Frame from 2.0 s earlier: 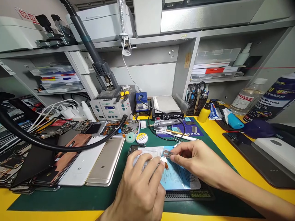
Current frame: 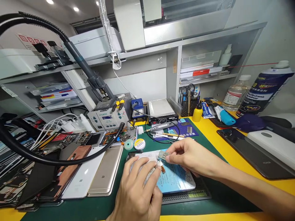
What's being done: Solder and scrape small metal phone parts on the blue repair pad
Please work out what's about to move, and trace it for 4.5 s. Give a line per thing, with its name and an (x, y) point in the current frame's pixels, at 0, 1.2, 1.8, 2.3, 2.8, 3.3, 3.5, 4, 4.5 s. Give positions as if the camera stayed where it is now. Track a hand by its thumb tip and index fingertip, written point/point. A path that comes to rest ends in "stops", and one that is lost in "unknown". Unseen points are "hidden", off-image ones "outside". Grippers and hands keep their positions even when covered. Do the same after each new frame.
double-edge razor blade: (164, 156) (170, 162) (171, 156) (169, 156) (168, 157) (173, 147) (174, 141) (145, 119) (136, 121)
left hand: (151, 182)/(162, 170) (162, 168)/(171, 165) (148, 163)/(154, 163) (148, 165)/(150, 168) (155, 158)/(145, 171) (174, 146)/(168, 146) (173, 142)/(168, 141) (144, 122)/(145, 125) (137, 123)/(137, 127)
right hand: (166, 158)/(167, 162) (174, 166)/(166, 160) (178, 162)/(166, 151) (174, 161)/(165, 152) (175, 160)/(166, 153) (180, 150)/(170, 145) (181, 139)/(172, 130) (189, 129)/(188, 128) (192, 127)/(193, 127)

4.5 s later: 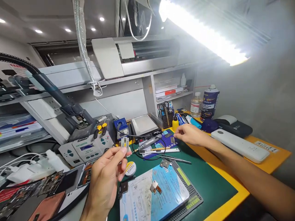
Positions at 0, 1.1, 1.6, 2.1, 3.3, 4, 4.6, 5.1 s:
double-edge razor blade: (125, 145) (136, 150) (135, 149) (136, 151) (141, 153) stops
small rectangular silver plate: hidden (168, 140) (164, 128) (150, 145) (145, 150) (146, 148) (145, 151) (145, 154)
left hand: (127, 148)/(126, 152) (137, 151)/(137, 158) (137, 152)/(136, 156) (138, 152)/(136, 155) (142, 156)/(141, 159) stops
right hand: (174, 138)/(175, 137) (168, 138)/(167, 136) (164, 126)/(163, 126) (151, 142)/(155, 148) (146, 152)/(147, 152) (146, 150)/(148, 151) (145, 154)/(147, 155) (145, 155)/(148, 157)

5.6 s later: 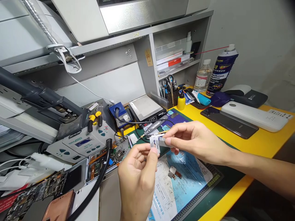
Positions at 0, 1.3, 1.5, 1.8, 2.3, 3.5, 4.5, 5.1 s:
double-edge razor blade: (155, 145) (155, 145) (155, 146) (155, 146) (155, 146) (155, 146) (161, 141) (170, 148)
small rectangular silver plate: (164, 142) (163, 142) (164, 139) (163, 142) (163, 137) (164, 148) (169, 137) (184, 152)
left hand: (159, 147)/(155, 150) (159, 147)/(155, 150) (158, 147)/(156, 149) (159, 147)/(156, 149) (158, 146)/(156, 150) (158, 147)/(156, 150) (156, 150)/(157, 147) (157, 155)/(154, 140)
right hand: (164, 143)/(166, 145) (164, 145)/(164, 144) (164, 140)/(164, 140) (163, 144)/(164, 142) (165, 139)/(163, 138) (164, 147)/(167, 147) (170, 136)/(169, 141) (176, 146)/(181, 154)

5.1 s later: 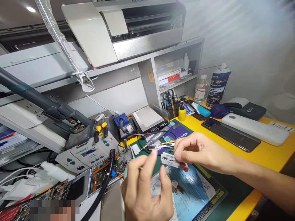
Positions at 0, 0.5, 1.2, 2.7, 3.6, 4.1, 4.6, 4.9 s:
double-edge razor blade: (170, 160) (163, 164) (158, 165) (161, 166) (161, 168) (161, 169) (165, 170) (165, 170)
small rectangular silver plate: (183, 164) (178, 163) (172, 161) (172, 154) (169, 162) (168, 165) (169, 162) (169, 162)
left hand: (158, 167)/(155, 152) (159, 157)/(160, 167) (156, 154)/(156, 162) (158, 156)/(158, 164) (158, 155)/(159, 163) (159, 157)/(161, 164) (162, 159)/(165, 164) (163, 159)/(165, 165)
right hand: (175, 158)/(181, 167) (168, 169)/(176, 177) (176, 163)/(169, 162) (174, 154)/(167, 139) (169, 160)/(177, 162) (168, 162)/(177, 161) (170, 162)/(177, 158) (170, 160)/(178, 157)

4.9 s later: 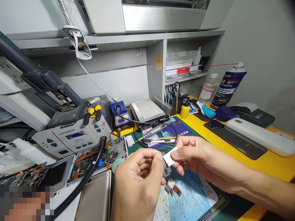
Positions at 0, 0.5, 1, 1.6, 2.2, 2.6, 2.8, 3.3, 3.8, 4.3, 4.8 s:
small rectangular silver plate: (171, 157) (171, 157) (172, 156) (173, 151) (171, 163) (171, 160) (171, 159) (172, 158) (172, 153) (172, 163) (171, 161)
right hand: (172, 155)/(182, 153) (173, 154)/(183, 155) (174, 154)/(183, 155) (174, 149)/(186, 152) (169, 159)/(180, 158) (170, 155)/(181, 156) (171, 153)/(181, 156) (172, 152)/(182, 155) (172, 150)/(185, 154) (172, 159)/(184, 161) (171, 158)/(182, 159)

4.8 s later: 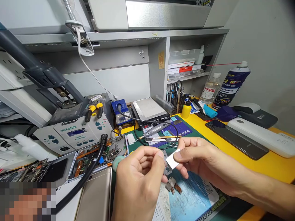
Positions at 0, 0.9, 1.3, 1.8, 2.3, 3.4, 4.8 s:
small rectangular silver plate: (173, 160) (173, 158) (173, 156) (173, 157) (174, 157) (174, 153) (173, 154)
right hand: (173, 156)/(184, 157) (173, 153)/(184, 156) (174, 154)/(184, 157) (174, 154)/(184, 157) (173, 154)/(183, 156) (175, 150)/(188, 154) (174, 149)/(187, 154)

